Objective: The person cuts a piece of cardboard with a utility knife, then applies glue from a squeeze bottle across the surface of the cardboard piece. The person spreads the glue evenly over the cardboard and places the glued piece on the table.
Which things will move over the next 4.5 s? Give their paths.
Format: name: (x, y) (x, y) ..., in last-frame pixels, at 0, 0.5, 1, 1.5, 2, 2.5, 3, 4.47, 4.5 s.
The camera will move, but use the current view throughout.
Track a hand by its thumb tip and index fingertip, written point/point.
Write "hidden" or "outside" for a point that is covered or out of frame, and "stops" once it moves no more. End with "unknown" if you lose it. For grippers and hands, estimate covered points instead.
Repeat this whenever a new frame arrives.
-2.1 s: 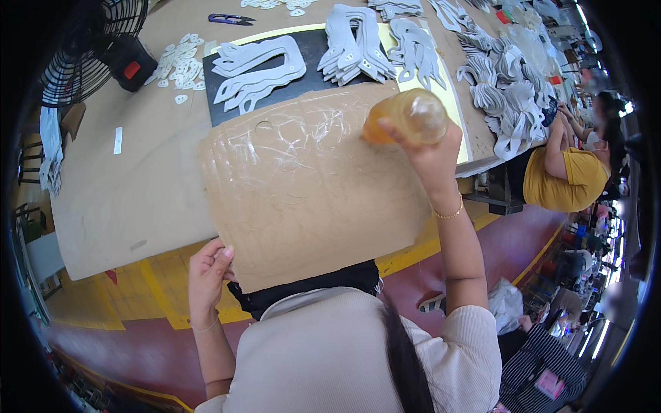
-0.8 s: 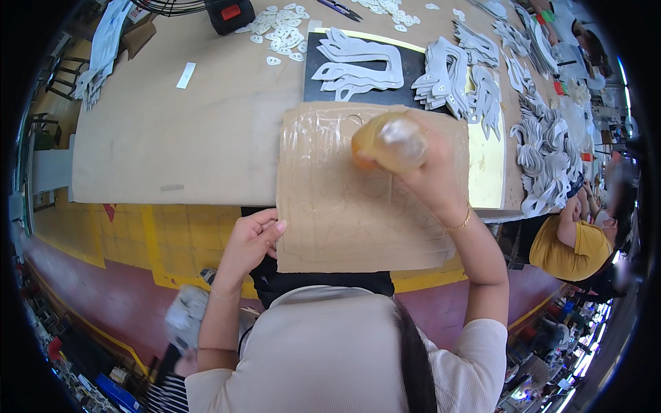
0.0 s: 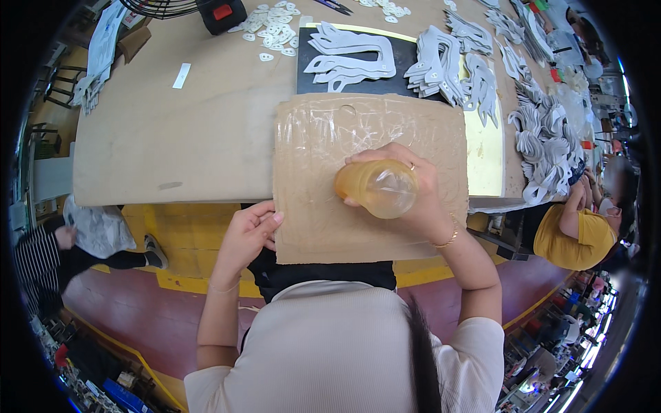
glue squeeze bottle with orange nozzle: (376, 187) (540, 232) (486, 220) (481, 219) (479, 219) (542, 226) (524, 194) (321, 68) (318, 68)
cardboard sheet with round hole: (369, 178) (376, 180) (376, 180) (376, 176) (378, 176) (216, 182) (83, 183) (107, 147) (107, 147)
plain creased cardboard sheet: hidden hidden hidden hidden hidden (366, 209) (366, 209) (338, 177) (337, 177)
left hand: (282, 212)/(290, 207) (256, 225)/(260, 216) (242, 230)/(252, 211) (270, 229)/(276, 212) (276, 230)/(281, 217) (147, 234)/(148, 212) (108, 261)/(105, 254) (313, 242)/(317, 229) (313, 243)/(317, 229)
right hand: (361, 193)/(372, 158) (557, 248)/(540, 217) (510, 218)/(490, 205) (470, 214)/(487, 209) (453, 216)/(475, 209) (556, 246)/(543, 207) (545, 209)/(527, 176) (291, 86)/(310, 61) (288, 87)/(307, 61)

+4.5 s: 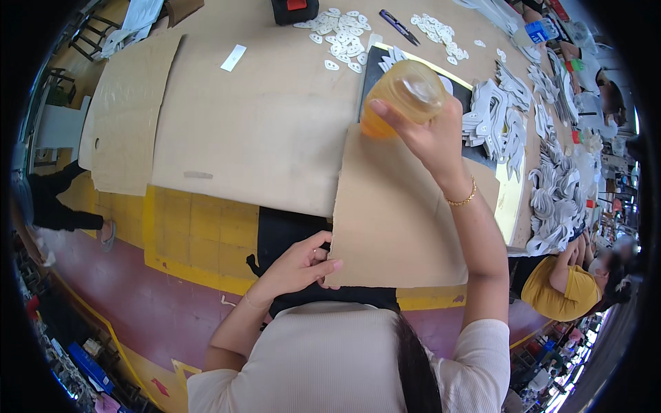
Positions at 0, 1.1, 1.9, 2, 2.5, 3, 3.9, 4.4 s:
glue squeeze bottle with orange nozzle: (402, 98) (429, 116) (463, 128) (453, 123) (481, 137) (528, 180) (461, 123) (496, 157)
plain creased cardboard sheet: (405, 213) (416, 204) (419, 205) (422, 208) (434, 214) (455, 217) (435, 216) (437, 214)
left hand: (340, 260)/(344, 247) (336, 259)/(339, 242) (335, 257)/(336, 241) (334, 257)/(335, 241) (329, 257)/(330, 239) (324, 255)/(324, 239) (328, 256)/(331, 238) (329, 255)/(330, 239)
right hand: (370, 108)/(389, 86) (396, 127)/(413, 103) (431, 131)/(447, 112) (421, 126)/(437, 106) (458, 135)/(473, 122) (519, 170)/(524, 170) (437, 122)/(451, 106) (480, 152)/(492, 143)

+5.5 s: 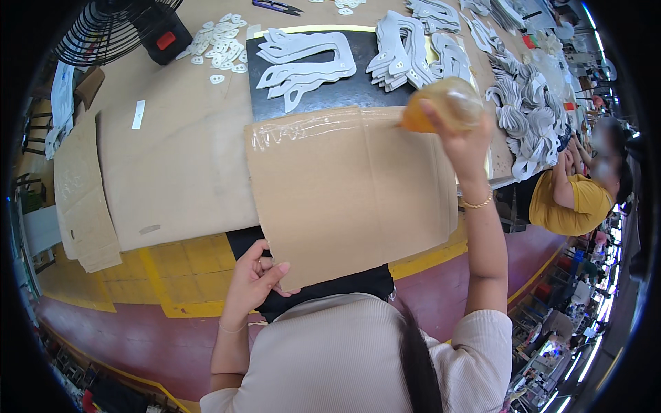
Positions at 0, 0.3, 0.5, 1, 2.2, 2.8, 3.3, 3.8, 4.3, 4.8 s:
glue squeeze bottle with orange nozzle: (442, 106) (446, 105) (354, 98) (432, 106) (354, 115) (449, 127) (500, 128) (477, 104) (463, 101) (470, 99)
plain creased cardboard sheet: (349, 194) (350, 195) (349, 195) (352, 192) (370, 214) (357, 189) stops
left hand: (286, 262)/(285, 243) (285, 262)/(285, 243) (285, 260)/(285, 242) (289, 261)/(289, 242) (303, 261)/(301, 241) (295, 261)/(286, 243) (310, 272)/(316, 264) (321, 275)/(324, 267) (327, 276)/(329, 265) (327, 276)/(330, 265)
right hand: (419, 106)/(435, 91) (427, 103)/(438, 92) (332, 112)/(347, 84) (408, 103)/(421, 89) (338, 112)/(349, 92) (488, 125)/(443, 102) (504, 118)/(506, 114) (477, 90)/(483, 91) (466, 87)/(470, 86) (470, 83)/(471, 84)

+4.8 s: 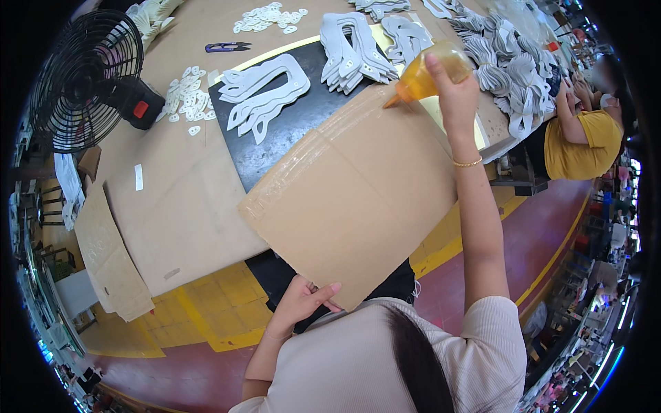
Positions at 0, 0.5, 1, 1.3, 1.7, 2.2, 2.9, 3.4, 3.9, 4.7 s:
glue squeeze bottle with orange nozzle: (432, 72) (368, 103) (290, 166) (285, 184) (440, 85) (394, 103) (294, 195) (427, 88) (294, 170) (463, 90)
right hand: (424, 56)/(430, 56) (350, 95)/(361, 81) (264, 187)/(276, 153) (270, 200)/(280, 165) (427, 76)/(443, 69) (380, 94)/(392, 82) (285, 209)/(292, 180) (414, 78)/(424, 70) (270, 190)/(281, 157) (461, 74)/(467, 73)

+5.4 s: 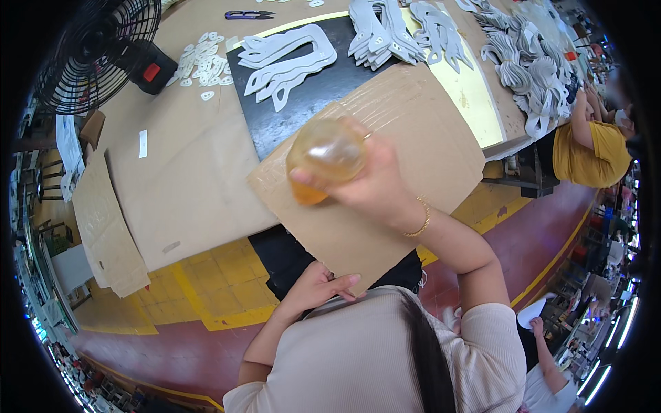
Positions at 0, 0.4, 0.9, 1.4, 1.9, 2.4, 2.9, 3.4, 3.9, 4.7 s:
glue squeeze bottle with orange nozzle: (324, 159) (435, 103) (402, 127) (374, 160) (432, 100) (331, 169) (481, 97) (313, 197) (491, 107) (489, 119)
plain creased cardboard sheet: (368, 180) (368, 178) (368, 177) (370, 177) (367, 175) (380, 165) (368, 165) (376, 168) (369, 173) (370, 171)
left hand: (358, 275)/(363, 268) (360, 275)/(364, 267) (359, 275)/(363, 269) (360, 274)/(363, 266) (358, 273)/(361, 266) (344, 266)/(347, 260) (340, 275)/(336, 252) (348, 278)/(346, 258) (356, 278)/(358, 264) (356, 279)/(359, 266)
right hand: (298, 181)/(313, 147) (410, 104)/(428, 90) (380, 128)/(394, 109) (351, 169)/(367, 145) (416, 92)/(430, 84) (334, 183)/(349, 151) (472, 86)/(479, 84) (306, 218)/(319, 183) (479, 95)/(487, 95) (461, 116)/(476, 107)

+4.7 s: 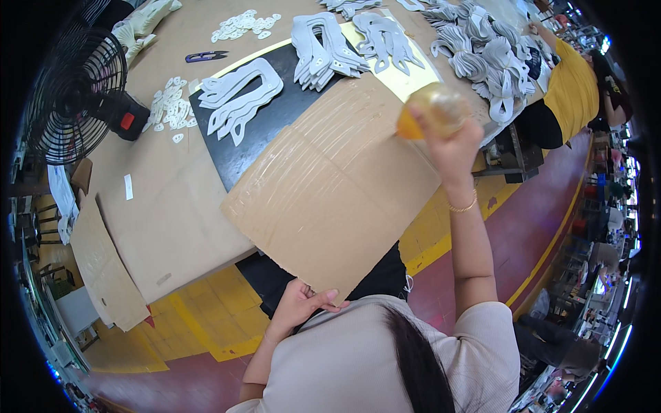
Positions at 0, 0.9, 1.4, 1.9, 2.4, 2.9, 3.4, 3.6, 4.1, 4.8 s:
glue squeeze bottle with orange nozzle: (433, 114) (426, 147) (406, 181) (303, 309) (375, 229) (463, 154) (403, 226) (446, 183) (452, 195) (473, 187)
right hand: (402, 117)/(419, 105) (397, 158)/(415, 147) (387, 182)/(402, 174) (307, 293)/(318, 293) (367, 226)/(380, 215) (431, 159)/(451, 154) (387, 224)/(403, 218) (423, 185)/(437, 185) (429, 195)/(442, 192) (443, 191)/(459, 189)

